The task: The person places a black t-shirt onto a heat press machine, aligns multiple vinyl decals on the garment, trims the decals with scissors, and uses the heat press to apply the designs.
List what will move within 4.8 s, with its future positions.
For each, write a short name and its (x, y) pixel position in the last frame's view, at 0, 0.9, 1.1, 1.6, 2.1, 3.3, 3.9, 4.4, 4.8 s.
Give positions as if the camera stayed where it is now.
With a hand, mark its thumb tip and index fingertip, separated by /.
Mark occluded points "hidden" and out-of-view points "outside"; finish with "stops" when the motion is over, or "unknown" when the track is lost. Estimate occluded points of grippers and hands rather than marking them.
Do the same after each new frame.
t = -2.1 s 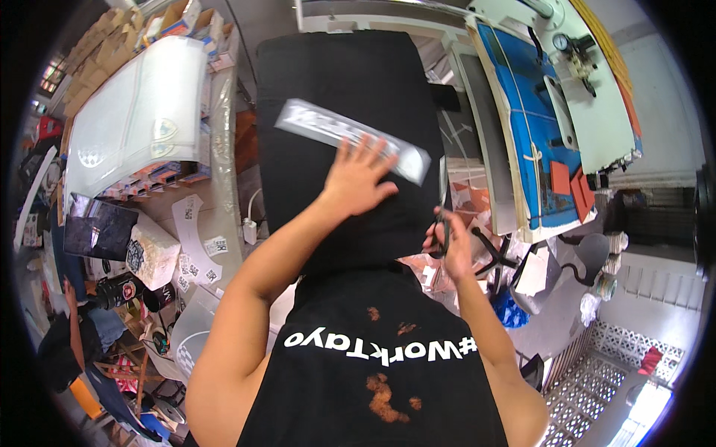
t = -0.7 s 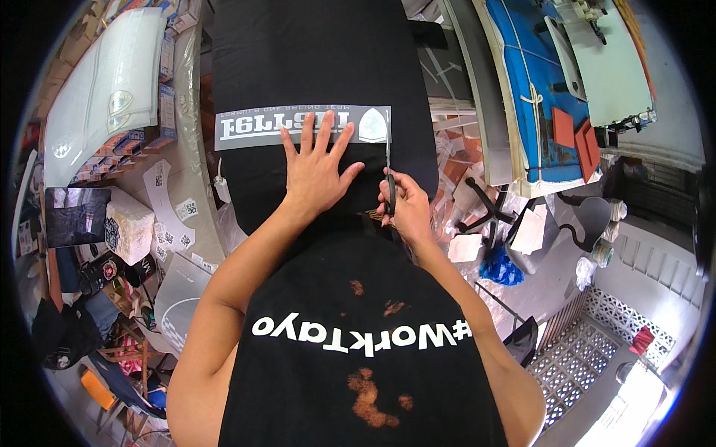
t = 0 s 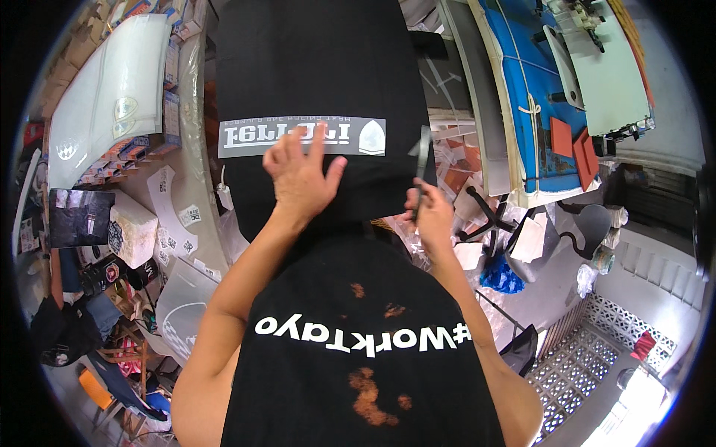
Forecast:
Ferrari lettering decal strip: (302, 136) (305, 139) (306, 140) hidden hidden (379, 108) (314, 86) (312, 38) (312, 30)
black-handled scissors: (421, 179) (392, 196) (391, 196) (389, 199) (391, 193) (539, 143) (645, 74) hidden hidden
left hand: (339, 159)/(317, 125) (368, 157)/(373, 140) (367, 156)/(372, 140) unknown
right hand: (416, 197)/(416, 182) (386, 209)/(385, 197) (385, 209)/(386, 196) (382, 210)/(383, 200) (384, 197)/(384, 190) (539, 142)/(548, 118) (650, 64)/(656, 68) (366, 61)/(381, 40) (363, 52)/(377, 33)

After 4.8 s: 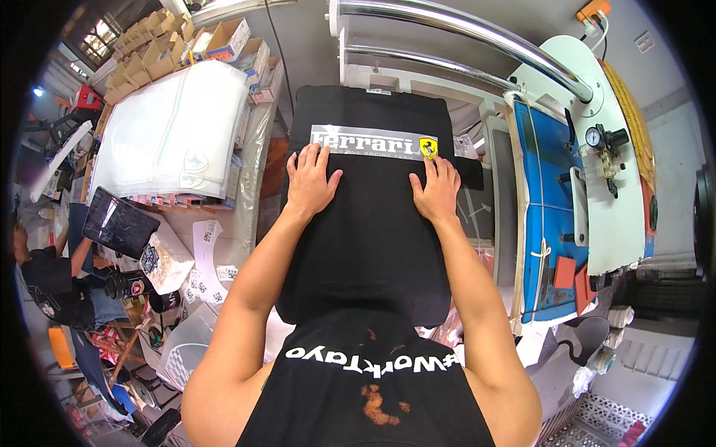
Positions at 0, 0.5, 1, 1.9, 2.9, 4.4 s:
left hand: (338, 173)/(326, 148) (289, 144)/(287, 134) (310, 166)/(304, 149) (317, 172)/(312, 155) (317, 172)/(312, 155) (306, 142)/(301, 144)
right hand: (413, 177)/(429, 160) (442, 165)/(455, 155) (431, 173)/(445, 157) (419, 179)/(432, 163) (419, 179)/(432, 163) (450, 158)/(453, 161)

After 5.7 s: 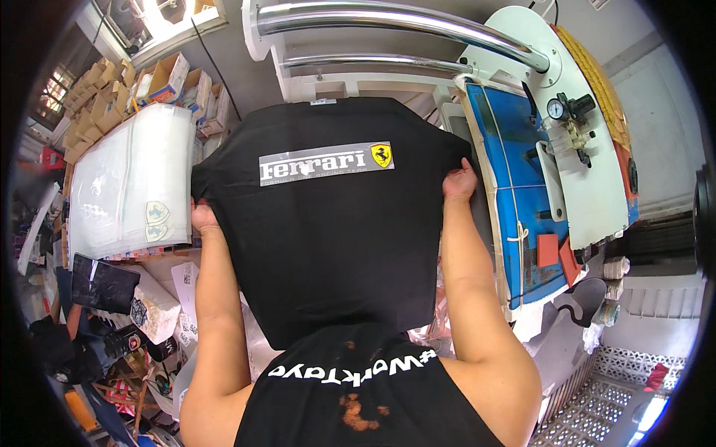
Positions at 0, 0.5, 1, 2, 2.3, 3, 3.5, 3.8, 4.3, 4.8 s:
left hand: (188, 195)/(197, 184) (193, 196)/(201, 183) (207, 193)/(213, 184) (273, 190)/(270, 179) (272, 190)/(270, 180) (202, 195)/(222, 184) (193, 200)/(197, 188) (188, 200)/(195, 189) (235, 258)/(237, 252) (258, 271)/(251, 257)
right hand: (463, 158)/(458, 153) (464, 159)/(457, 153) (461, 156)/(450, 154) (381, 185)/(389, 164) (381, 185)/(389, 163) (439, 164)/(416, 165) (462, 163)/(461, 164) (461, 158)/(451, 151) (567, 243)/(569, 241) (575, 235)/(577, 243)

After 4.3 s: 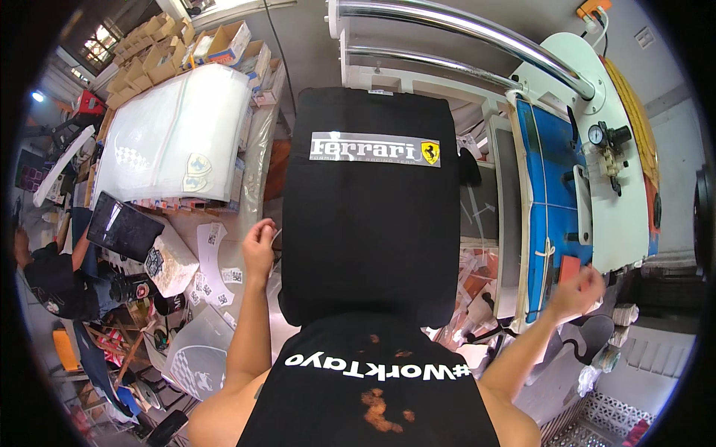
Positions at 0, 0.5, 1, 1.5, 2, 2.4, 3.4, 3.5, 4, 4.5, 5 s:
heat press head with blue platen: (581, 203) (573, 197) (510, 198) (397, 218) (377, 240) stops
left hand: (267, 226)/(269, 221) (288, 242)/(284, 227) (269, 253)/(280, 251) (324, 337)/(326, 335) (338, 377)/(336, 378) (370, 430)/(370, 427) outside outside outside outside outside
right hand: (588, 267)/(590, 265) (596, 262)/(597, 271) (530, 283)/(555, 276) (404, 293)/(480, 285) (351, 292)/(422, 279) (331, 444)/(315, 445) outside outside outside outside outside

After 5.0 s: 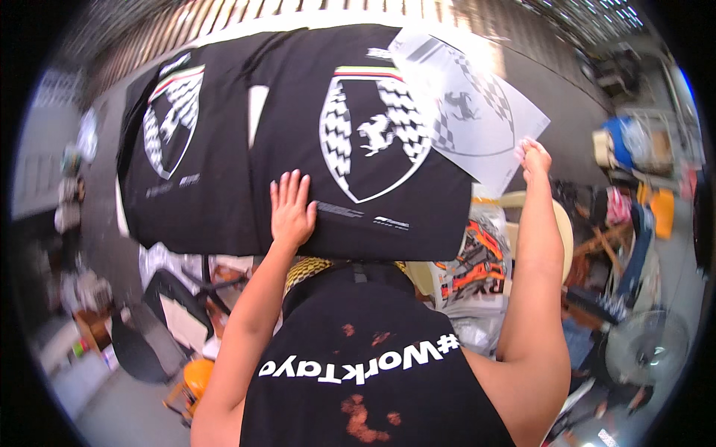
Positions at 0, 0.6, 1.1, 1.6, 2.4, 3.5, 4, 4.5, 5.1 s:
large clear shield transfer film: (468, 108) (490, 309) (394, 397) hidden hidden hidden hidden hidden hidden
black t-shirt with shield print: (364, 145) (364, 145) (364, 145) (364, 145) (381, 160) (218, 437) outside outside (270, 439)
left hand: (313, 203)/(305, 177) (294, 184)/(288, 162) (266, 116)/(262, 113) (254, 214)/(256, 199) (358, 104)/(346, 110) (237, 437)/(232, 435) outside outside outside
right hand: (519, 140)/(520, 135) (456, 375)/(460, 371) (347, 397)/(349, 393) (403, 359)/(406, 361) (378, 335)/(384, 329) outside outside outside outside

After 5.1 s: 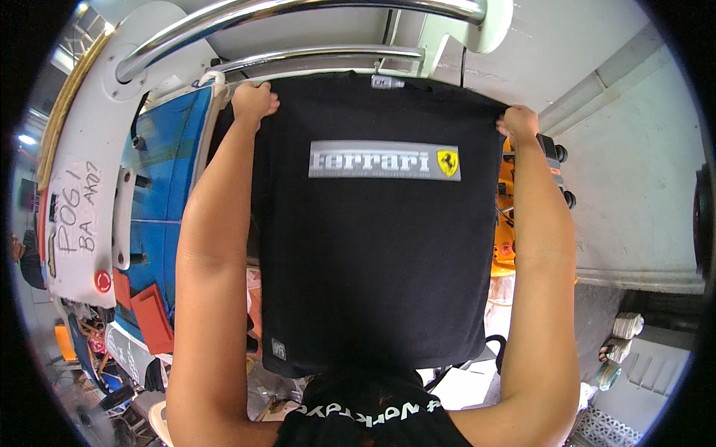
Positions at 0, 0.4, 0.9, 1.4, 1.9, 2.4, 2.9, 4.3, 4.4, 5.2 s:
heat press head with blue platen: (129, 212) (129, 212) (129, 212) (129, 212) (129, 212) (129, 212) (129, 212) (130, 207) (131, 206) (270, 251)
black t-shirt with shield print: (378, 223) (363, 239) (363, 239) (363, 239) (363, 239) (363, 239) (369, 235) (367, 284) stops
clear transfer film strip: (385, 161) (385, 161) (346, 155) (383, 118) (288, 408) (294, 386) hidden (383, 439) outside outside
left hand: (269, 85)/(267, 85) (300, 201)/(294, 178) (296, 327)/(289, 316) (276, 319)/(274, 316) (282, 330)/(282, 318) (282, 326)/(284, 310) (271, 320)/(281, 318) (110, 271)/(110, 270) (109, 272)/(109, 271) (242, 376)/(239, 373)
right hand: (507, 111)/(508, 104) (353, 159)/(346, 151) (317, 149)/(308, 140) (413, 90)/(415, 84) (322, 321)/(325, 305) (340, 306)/(343, 300) (473, 318)/(470, 321) (388, 386)/(391, 381) (384, 391)/(386, 385) (329, 388)/(359, 388)

